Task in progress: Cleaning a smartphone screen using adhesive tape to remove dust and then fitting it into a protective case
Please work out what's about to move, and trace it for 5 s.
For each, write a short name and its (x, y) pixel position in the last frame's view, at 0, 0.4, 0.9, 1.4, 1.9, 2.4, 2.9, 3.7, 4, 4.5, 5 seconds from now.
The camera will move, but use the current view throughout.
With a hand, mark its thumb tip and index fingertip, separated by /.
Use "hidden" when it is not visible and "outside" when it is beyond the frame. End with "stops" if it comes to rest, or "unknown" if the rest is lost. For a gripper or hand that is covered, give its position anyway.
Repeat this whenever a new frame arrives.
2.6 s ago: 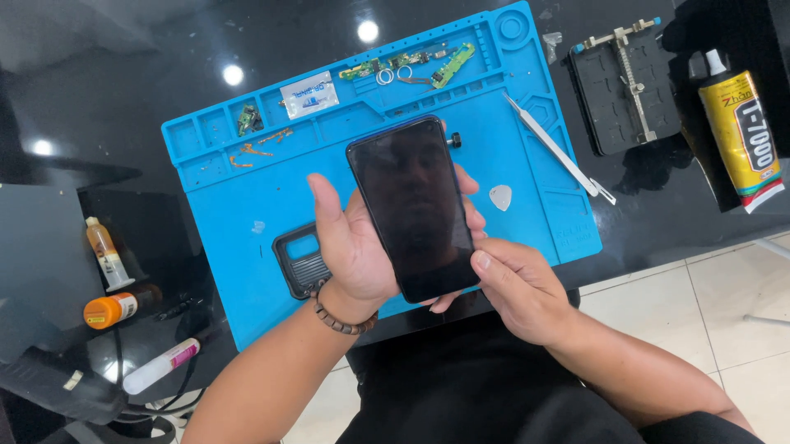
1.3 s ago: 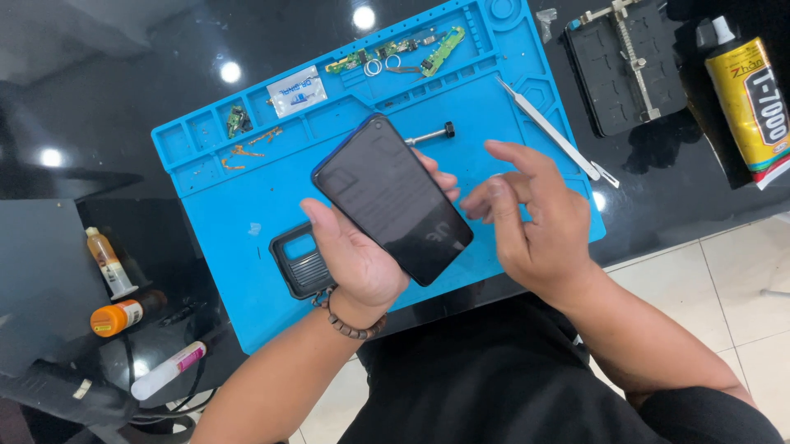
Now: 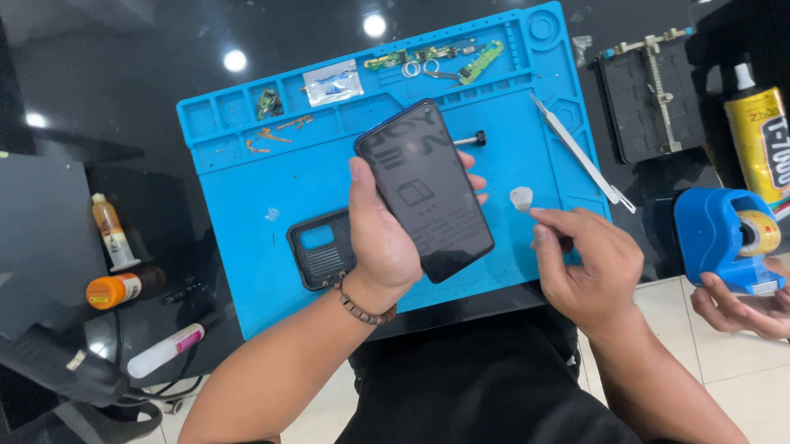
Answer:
black smartphone with blue frame: (425, 191) (429, 190) (473, 195) (662, 278) (726, 278) (733, 280) outside (783, 284) (787, 281) (765, 285) (716, 260)
blue tape dispenser: (728, 239) (728, 239) (739, 223) (732, 204) (741, 198) (746, 201) outside (773, 202) (771, 200) (758, 199) (745, 199)
strip of clear tape: hidden hidden hidden hidden (746, 225) (761, 253) hidden hidden hidden hidden (765, 286)
left hand: (356, 162)/(451, 144) (354, 160)/(450, 133) (444, 151)/(478, 145) (707, 286)/(690, 243) (770, 261)/(741, 231) (776, 254)/(752, 232) outside outside/(785, 235) outside/(788, 233) outside/(775, 231) (755, 247)/(715, 201)
right hand: (540, 223)/(535, 215) (553, 281)/(555, 265) (701, 257)/(771, 236) (758, 246)/(756, 238) (749, 239)/(752, 245) (773, 259)/(764, 264) (742, 263)/(732, 267) (723, 255)/(723, 263) (726, 254)/(722, 263) (734, 261)/(731, 263) (772, 292)/(766, 285)

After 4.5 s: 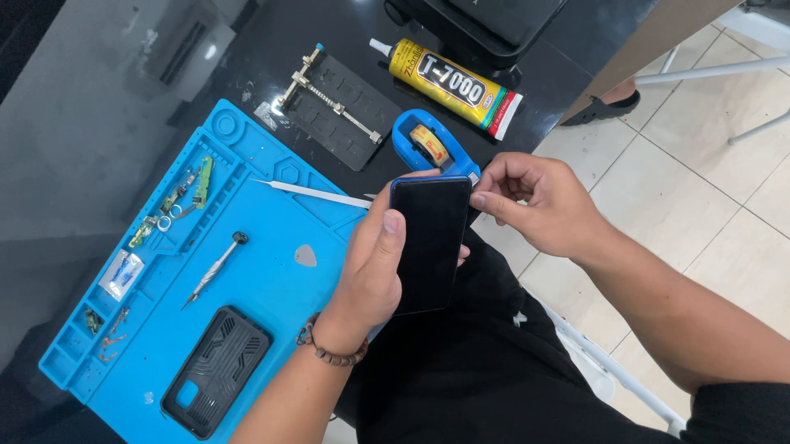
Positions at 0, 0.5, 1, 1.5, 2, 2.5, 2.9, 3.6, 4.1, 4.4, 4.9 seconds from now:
black smartphone with blue frame: (428, 244) (390, 245) (354, 237) (368, 251) (367, 251) (371, 252) (377, 268) (378, 305) (424, 239) (430, 233) (421, 230)
strip of clear tape: hidden (485, 214) (447, 241) (416, 276) (407, 273) (406, 274) (410, 288) hidden hidden hidden hidden
left hand: (400, 210)/(436, 179) (385, 229)/(378, 188) (366, 252)/(317, 173) (384, 280)/(329, 187) (387, 274)/(328, 185) (398, 277)/(334, 185) (396, 289)/(350, 195) (390, 337)/(356, 220) (447, 263)/(396, 168) (453, 258)/(405, 162) (446, 260)/(387, 161)
right hand: (470, 199)/(475, 199) (490, 217)/(488, 211) (460, 246)/(460, 249) (428, 280)/(427, 281) (423, 278)/(432, 238) (419, 276)/(436, 240) (430, 290)/(454, 252) (410, 290)/(427, 267) (457, 186)/(453, 182) (471, 181)/(464, 175) (468, 197)/(471, 203)

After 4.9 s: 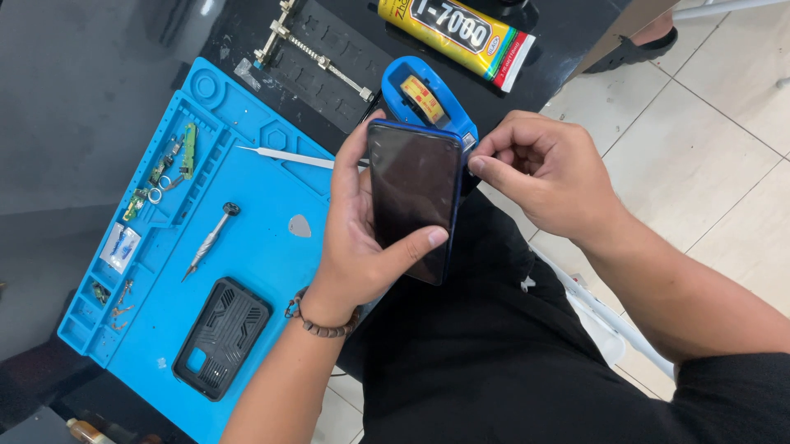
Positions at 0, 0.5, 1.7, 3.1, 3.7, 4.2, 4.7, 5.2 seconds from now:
black smartphone with blue frame: (415, 200) (440, 193) (357, 196) (357, 228) (361, 228) (374, 270) (389, 230) (429, 201)
strip of clear tape: (467, 155) hidden hidden (395, 256) (398, 256) (401, 292) hidden hidden
left hand: (443, 232)/(375, 120) (459, 231)/(412, 113) (315, 275)/(286, 184) (378, 258)/(337, 207) (384, 256)/(339, 210) (381, 294)/(376, 209) (408, 259)/(372, 177) (447, 237)/(421, 168)
right hand: (472, 159)/(475, 165) (476, 150)/(484, 164) (458, 202)/(477, 125) (407, 255)/(411, 259) (412, 257)/(416, 259) (408, 301)/(413, 274) (468, 124)/(474, 101) (468, 137)/(478, 144)

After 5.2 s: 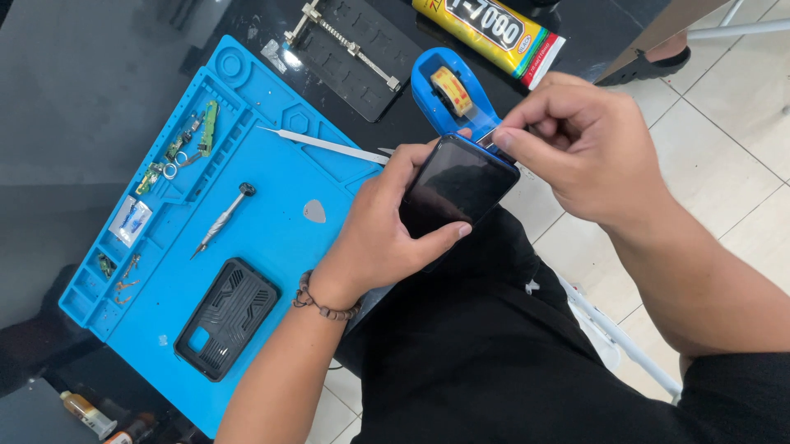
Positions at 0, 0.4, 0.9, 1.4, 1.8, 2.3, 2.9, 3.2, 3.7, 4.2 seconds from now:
black smartphone with blue frame: (454, 191) (460, 206) (473, 205) (468, 206) (394, 231) (354, 248) (360, 247) (368, 282) (379, 288) (451, 226)
strip of clear tape: (484, 126) (491, 145) (486, 166) (479, 191) (473, 216) (405, 236) (412, 253) (401, 283) hidden hidden
left hand: (470, 228)/(449, 158) (473, 238)/(451, 183) (483, 240)/(466, 178) (479, 239)/(463, 161) (406, 230)/(386, 185) (380, 248)/(368, 230) (403, 250)/(384, 240) (395, 280)/(396, 259) (396, 278)/(392, 269) (494, 251)/(460, 221)
right hand: (496, 131)/(505, 138) (499, 149)/(503, 159) (487, 141)/(502, 153) (500, 158)/(506, 165) (483, 217)/(483, 225) (424, 237)/(424, 248) (428, 251)/(434, 239) (399, 287)/(405, 256) (441, 227)/(433, 125) (480, 130)/(485, 128)

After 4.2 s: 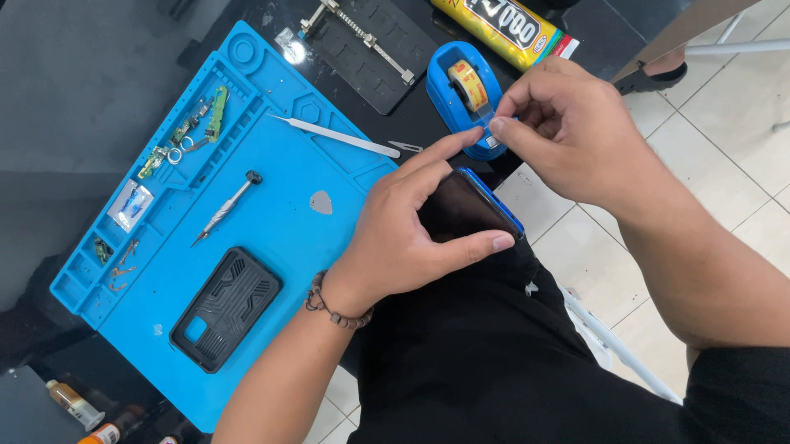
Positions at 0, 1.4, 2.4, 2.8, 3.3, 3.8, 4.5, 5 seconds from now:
black smartphone with blue frame: (467, 215) (475, 215) (400, 206) (394, 211) (342, 166) (330, 155) (336, 166) (370, 194)
strip of clear tape: (486, 117) (500, 137) hidden hidden hidden (399, 238) (398, 262) (392, 304)
left hand: (510, 241)/(475, 211) (516, 242)/(438, 221) (419, 181)/(406, 146) (327, 247)/(297, 194) (359, 244)/(338, 185) (380, 238)/(329, 176) (387, 260)/(348, 186) (387, 297)/(396, 186)
right hand: (494, 124)/(499, 122) (499, 135)/(522, 153) (478, 264)/(511, 181) (448, 179)/(459, 76) (431, 190)/(432, 182) (412, 235)/(421, 244) (411, 256)/(419, 255) (387, 290)/(407, 264)

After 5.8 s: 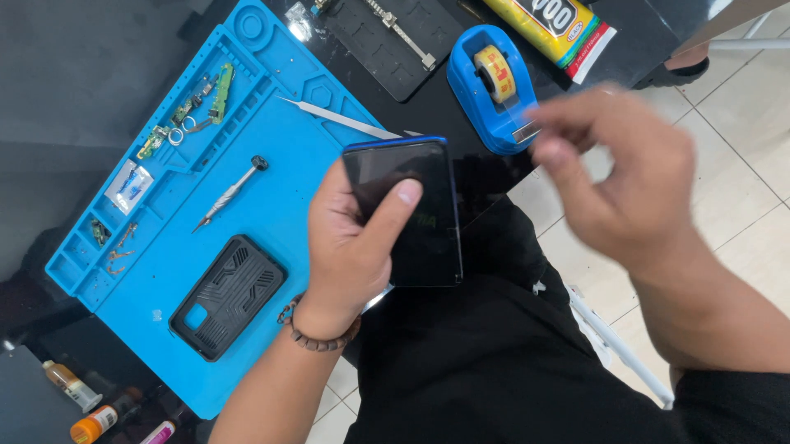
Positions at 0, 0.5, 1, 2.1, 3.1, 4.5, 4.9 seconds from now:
black smartphone with blue frame: (406, 212) (478, 199) (475, 197) (476, 197) (427, 215) (400, 215) (409, 202)
strip of clear tape: hidden (522, 111) (532, 136) (530, 131) (499, 196) (441, 212) (441, 215)
left hand: (412, 184)/(405, 157) (499, 183)/(515, 126) (495, 182)/(506, 154) (495, 179)/(515, 131) (440, 192)/(433, 143) (437, 228)/(427, 203) (427, 215)/(430, 216)
right hand: (543, 144)/(528, 120) (527, 121)/(535, 127) (533, 141)/(536, 147) (529, 131)/(542, 144) (515, 202)/(516, 210) (457, 210)/(446, 215) (452, 218)/(454, 212)

